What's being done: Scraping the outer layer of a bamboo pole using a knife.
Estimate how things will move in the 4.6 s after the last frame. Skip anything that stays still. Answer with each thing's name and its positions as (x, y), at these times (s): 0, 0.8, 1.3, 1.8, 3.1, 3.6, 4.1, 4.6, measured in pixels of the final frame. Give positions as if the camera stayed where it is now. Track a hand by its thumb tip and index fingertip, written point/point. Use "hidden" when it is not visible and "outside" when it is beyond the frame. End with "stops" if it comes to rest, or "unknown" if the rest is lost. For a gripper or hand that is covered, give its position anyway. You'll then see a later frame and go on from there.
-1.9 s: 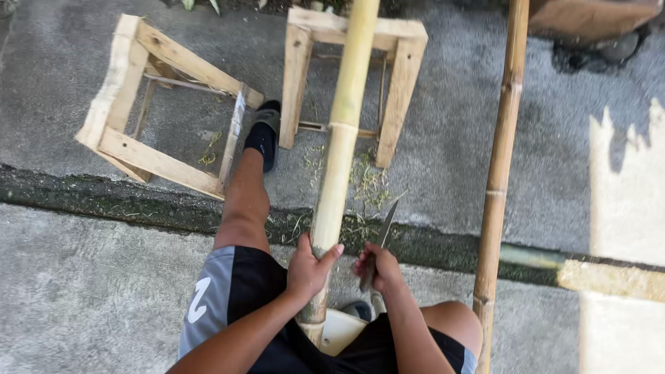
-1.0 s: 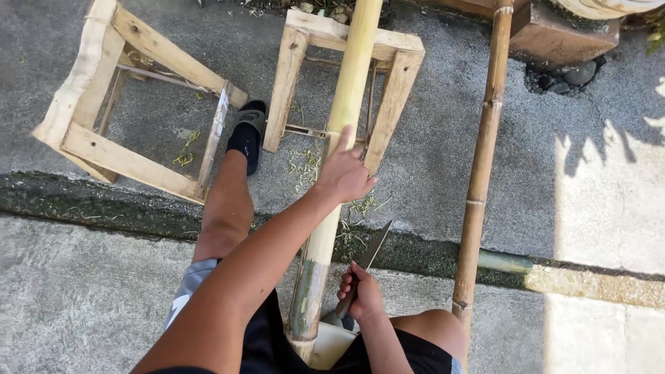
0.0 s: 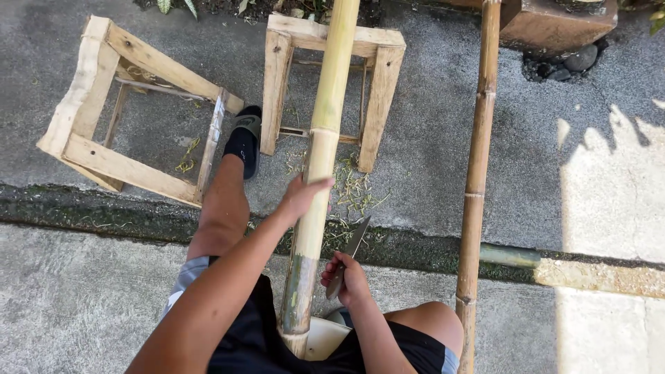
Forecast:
pale green partly scraped bamboo pole: (321, 168) (320, 166) (318, 171) (315, 175) (340, 172) stops
knife with dark handle: (348, 257) (349, 268) (341, 277) (362, 261) (328, 267) (329, 265) (331, 250) (338, 201)
left hand: (334, 181)/(326, 179) (314, 207)/(332, 214) (322, 222)/(324, 223) (315, 239)/(311, 237) (319, 235)/(310, 217) (319, 232)/(312, 217) (327, 214)/(316, 215) (329, 162)/(322, 160)
right hand: (338, 253)/(336, 261) (339, 263)/(332, 271) (333, 275)/(330, 284) (346, 265)/(346, 272) (311, 278)/(345, 277) (312, 274)/(346, 274) (314, 259)/(349, 265) (323, 206)/(356, 216)

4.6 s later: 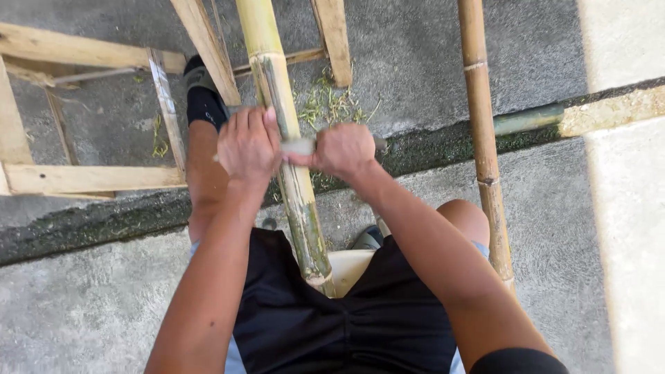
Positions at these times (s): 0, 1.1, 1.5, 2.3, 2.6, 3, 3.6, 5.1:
knife with dark handle: (301, 149) (285, 65) (285, 62) (301, 150) (319, 224) (321, 219) (316, 206) (283, 50)
left hand: (269, 110)/(263, 110) (255, 22)/(250, 30) (257, 11)/(251, 24) (278, 109)/(265, 107) (293, 202)/(283, 190) (296, 195)/(282, 185) (291, 182)/(279, 178) (255, 12)/(246, 32)
right hand: (286, 161)/(331, 155) (267, 77)/(319, 79) (265, 72)/(317, 84) (286, 161)/(330, 160) (307, 241)/(347, 228) (309, 234)/(348, 222) (305, 222)/(345, 209) (265, 75)/(313, 79)

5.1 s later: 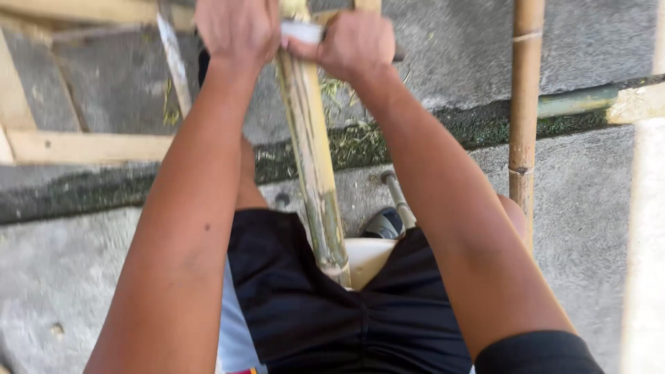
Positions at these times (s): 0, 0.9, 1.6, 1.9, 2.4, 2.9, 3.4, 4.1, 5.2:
knife with dark handle: (303, 33) (339, 219) (335, 188) (330, 158) (332, 152) (333, 173) (324, 159) (331, 164) (328, 141)
left hand: outside/(262, 11) (312, 194)/(295, 178) (308, 151)/(289, 136) (301, 120)/(284, 110) (303, 115)/(284, 105) (308, 137)/(284, 125) (294, 119)/(280, 128) (302, 134)/(285, 125) (302, 101)/(281, 101)
right hand: (282, 63)/(337, 68) (325, 235)/(366, 222) (320, 201)/(364, 195) (316, 173)/(360, 167) (317, 170)/(363, 162) (318, 188)/(362, 180) (311, 174)/(355, 167) (316, 185)/(362, 181) (313, 159)/(358, 152)

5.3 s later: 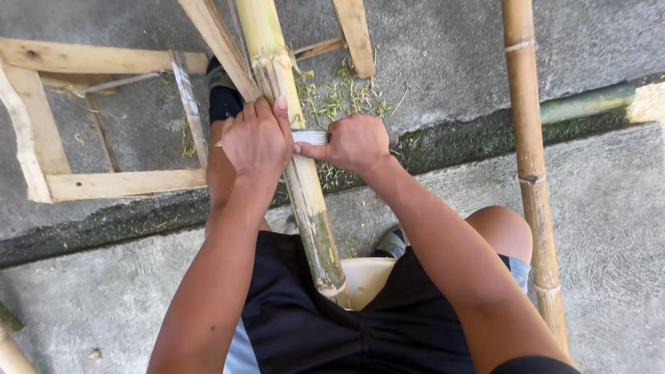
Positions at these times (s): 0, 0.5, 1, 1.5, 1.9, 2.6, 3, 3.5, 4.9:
knife with dark handle: (311, 138) (306, 133) (301, 125) (298, 100) (302, 127) (294, 90) (296, 88) (299, 98) (295, 71)
left hand: (280, 102)/(267, 111) (272, 98)/(260, 105) (268, 87)/(259, 98) (256, 60)/(252, 77) (271, 86)/(261, 97) (260, 46)/(250, 57) (262, 38)/(249, 45) (266, 50)/(253, 53) (258, 31)/(244, 16)
right hand: (296, 154)/(343, 149) (291, 151)/(339, 147) (285, 141)/(337, 140) (281, 117)/(337, 115) (286, 140)/(335, 140) (279, 103)/(331, 103) (278, 99)/(332, 104) (280, 108)/(333, 114) (282, 101)/(333, 98)

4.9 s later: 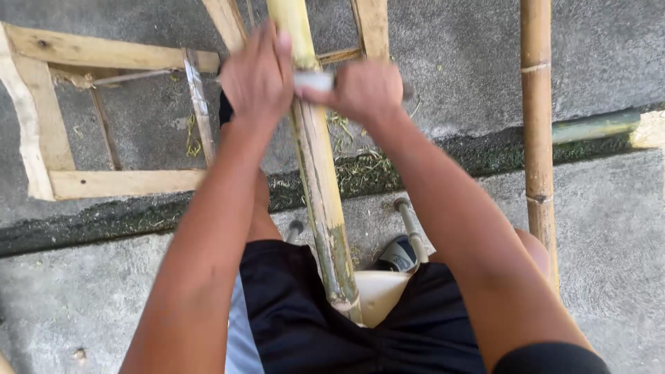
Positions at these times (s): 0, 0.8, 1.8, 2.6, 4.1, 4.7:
knife with dark handle: (315, 82) (326, 134) (327, 163) (319, 128) (312, 48) (409, 197)
left hand: (282, 40)/(267, 23) (296, 99)/(274, 76) (296, 126)/(274, 107) (286, 85)/(266, 73) (276, 2)/(266, 8) (357, 174)/(316, 130)
right hand: (300, 112)/(350, 111) (309, 151)/(354, 147) (315, 176)/(361, 175) (304, 145)/(357, 146) (292, 64)/(351, 66) (423, 177)/(408, 213)

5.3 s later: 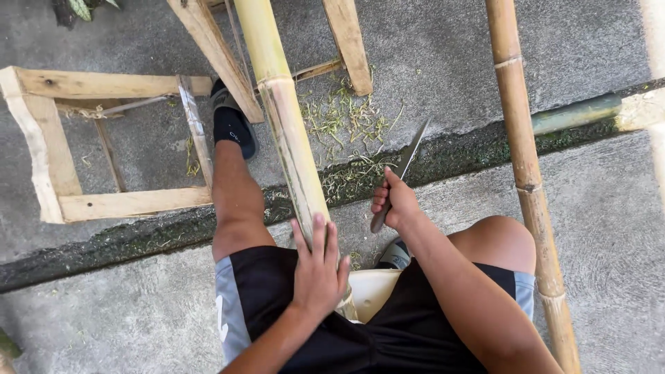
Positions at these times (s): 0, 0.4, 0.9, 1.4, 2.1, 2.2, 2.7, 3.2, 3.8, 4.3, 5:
pale green partly scraped bamboo pole: (291, 139) (293, 135) (290, 125) (283, 119) (283, 119) (284, 124) (279, 118) (260, 129) (268, 143) (263, 149) (252, 147)
knife with dark handle: (400, 175) (358, 187) (333, 223) (327, 215) (318, 185) (312, 156) (318, 157) (333, 219) (376, 218) (353, 228) (352, 228)
left hand: (345, 258)/(327, 224) (327, 221)/(288, 199) (297, 206)/(293, 188) (284, 200)/(286, 186) (281, 157)/(285, 152) (274, 123)/(284, 128) (280, 128)/(292, 132) (311, 201)/(305, 186) (318, 242)/(325, 198) (323, 247)/(326, 202) (322, 246)/(318, 203)
right hand: (387, 167)/(389, 186) (353, 188)/(369, 216) (333, 237)/(365, 227) (328, 230)/(362, 217) (316, 197)/(355, 193) (309, 168)/(348, 169) (315, 168)/(353, 165) (334, 231)/(371, 228) (376, 225)/(393, 243) (342, 242)/(381, 236) (341, 243)/(384, 236)

